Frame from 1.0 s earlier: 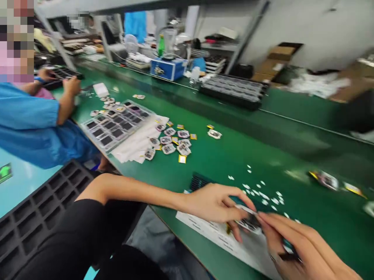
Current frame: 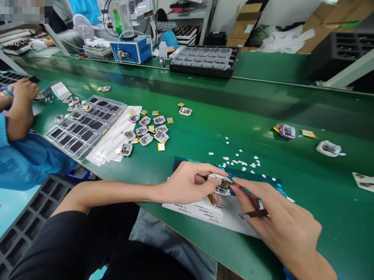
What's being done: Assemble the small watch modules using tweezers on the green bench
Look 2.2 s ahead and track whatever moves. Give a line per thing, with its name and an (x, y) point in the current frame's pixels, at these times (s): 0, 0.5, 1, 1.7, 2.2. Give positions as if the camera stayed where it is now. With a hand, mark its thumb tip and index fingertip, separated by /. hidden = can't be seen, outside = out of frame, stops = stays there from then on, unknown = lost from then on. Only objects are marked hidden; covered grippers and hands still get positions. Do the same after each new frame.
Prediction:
small white watch module: (220, 184) (224, 197) (223, 192) stops
metal tweezers: (255, 214) (266, 228) (249, 209) (253, 221) (240, 223)
left hand: (222, 182)/(229, 179) (233, 199)/(236, 193) (238, 196)/(230, 184) (226, 194)/(220, 182) (226, 195)/(215, 188)
right hand: (238, 189)/(232, 173) (247, 195)/(239, 182) (259, 189)/(246, 171) (249, 201)/(240, 181) (240, 202)/(229, 183)

